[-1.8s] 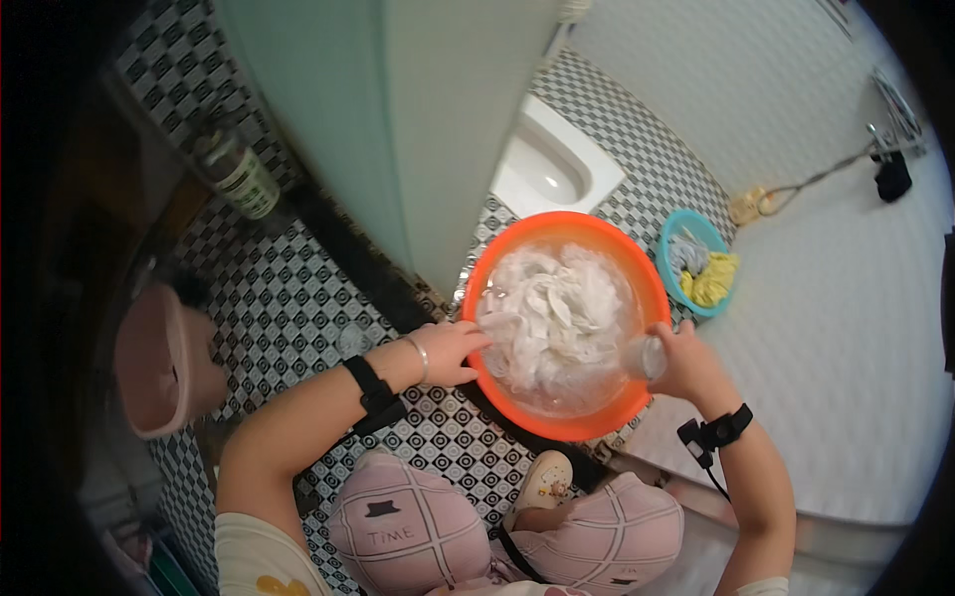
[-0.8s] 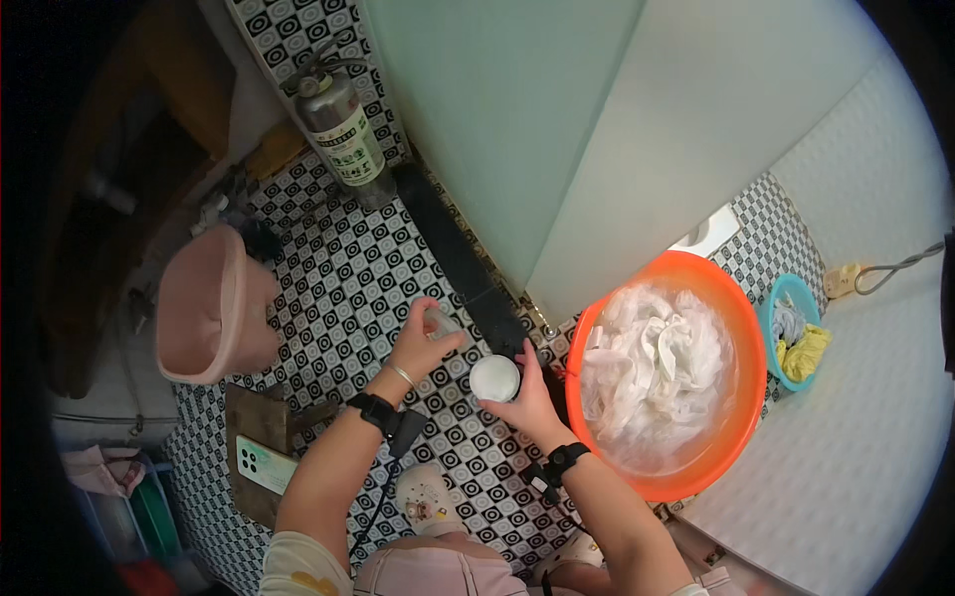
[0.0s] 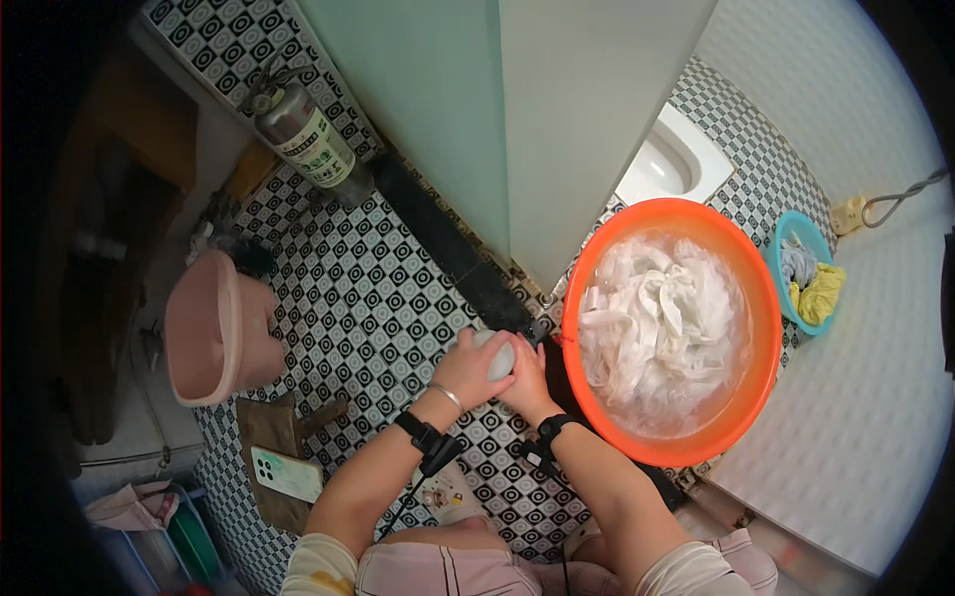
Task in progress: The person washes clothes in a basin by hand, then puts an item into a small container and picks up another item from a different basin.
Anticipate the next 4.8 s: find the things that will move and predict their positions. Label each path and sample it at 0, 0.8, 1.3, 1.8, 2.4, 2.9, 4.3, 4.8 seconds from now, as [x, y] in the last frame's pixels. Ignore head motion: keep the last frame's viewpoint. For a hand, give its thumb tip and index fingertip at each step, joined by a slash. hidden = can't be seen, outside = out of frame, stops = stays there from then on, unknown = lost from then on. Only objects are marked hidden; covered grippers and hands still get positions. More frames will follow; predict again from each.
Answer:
small clear jar of white powder: [495, 358] [494, 352] [485, 349] [412, 344] [169, 303] [166, 255] [157, 210] [148, 233]
clear round jar lid: [491, 353] [492, 346] [476, 344] [320, 354] [91, 301] [123, 243] [134, 199] [129, 224]
left hand: [513, 383]/[508, 336] [497, 368]/[503, 316] [487, 366]/[496, 312] [405, 380]/[414, 303] [154, 327]/[142, 240] [173, 273]/[134, 226] [162, 206]/[133, 213] [170, 234]/[129, 234]
right hand: [490, 375]/[511, 332] [497, 386]/[488, 321] [489, 390]/[471, 324] [440, 392]/[388, 317] [175, 328]/[173, 283] [168, 281]/[180, 230] [176, 236]/[182, 196] [184, 266]/[176, 225]

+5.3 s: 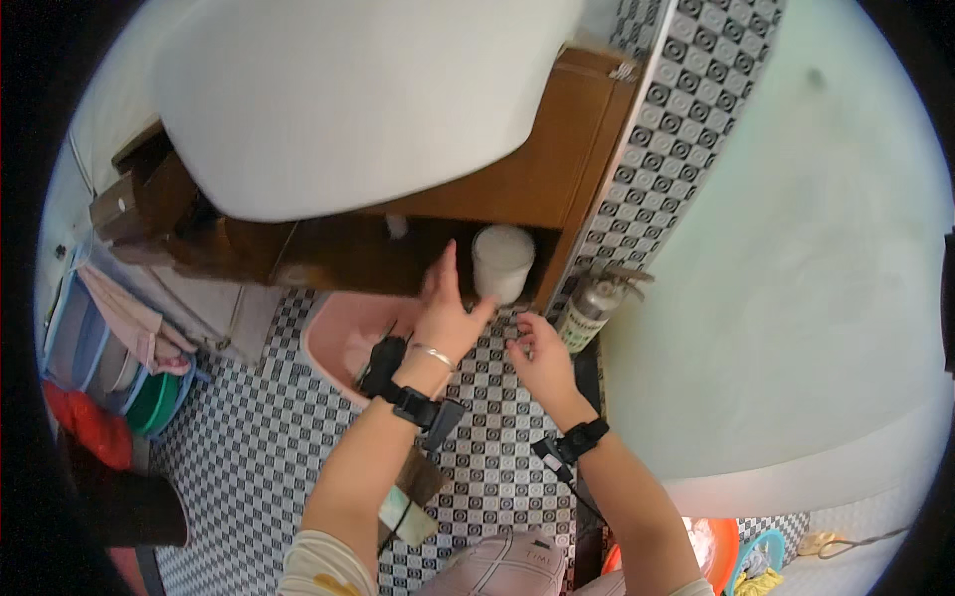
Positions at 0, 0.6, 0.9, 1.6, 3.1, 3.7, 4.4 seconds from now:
bunch of black socks: [382, 365] [398, 362] [396, 369] [397, 335] [598, 465] [595, 475] [606, 546]
left hand: [479, 294]/[447, 254] [396, 402]/[399, 386] [389, 409]/[396, 397] [375, 344]/[376, 333] [561, 466]/[582, 454] [576, 489]/[581, 471] [615, 565]/[593, 526]
right hand: [513, 344]/[524, 319] [452, 415]/[447, 401] [471, 421]/[468, 411] [470, 429]/[470, 419] [640, 485]/[652, 472] [607, 495]/[628, 453] [606, 559]/[613, 533]

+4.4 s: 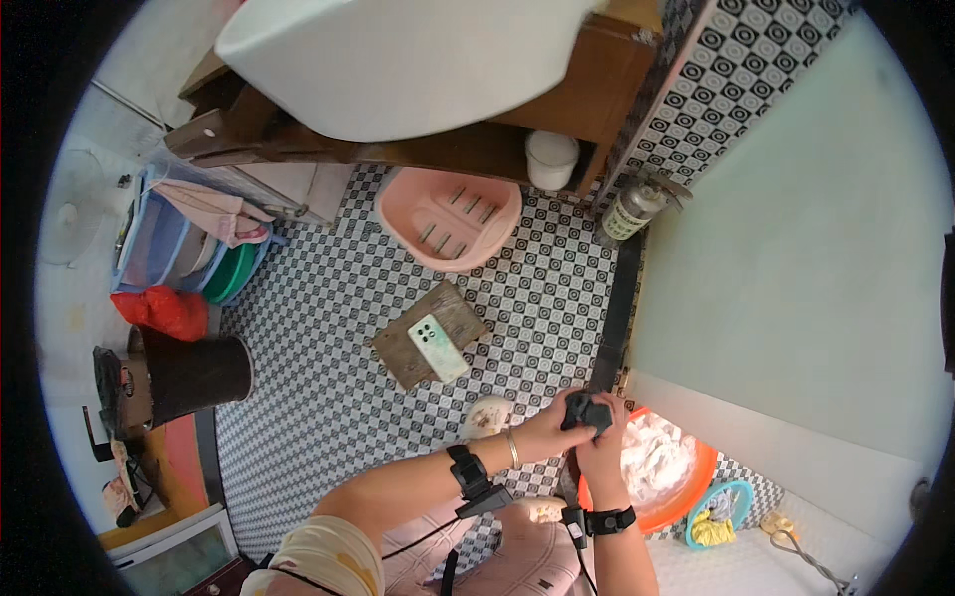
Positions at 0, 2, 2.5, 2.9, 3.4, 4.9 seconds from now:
left hand: [588, 432]/[584, 394] [148, 435]/[142, 417] [410, 578]/[418, 556] [533, 567]/[546, 543] [604, 478]/[627, 454] [638, 474]/[639, 465]
right hand: [584, 425]/[595, 403] [174, 442]/[178, 429] [455, 579]/[476, 571] [556, 579]/[569, 574] [627, 484]/[659, 476] [637, 490]/[649, 484]

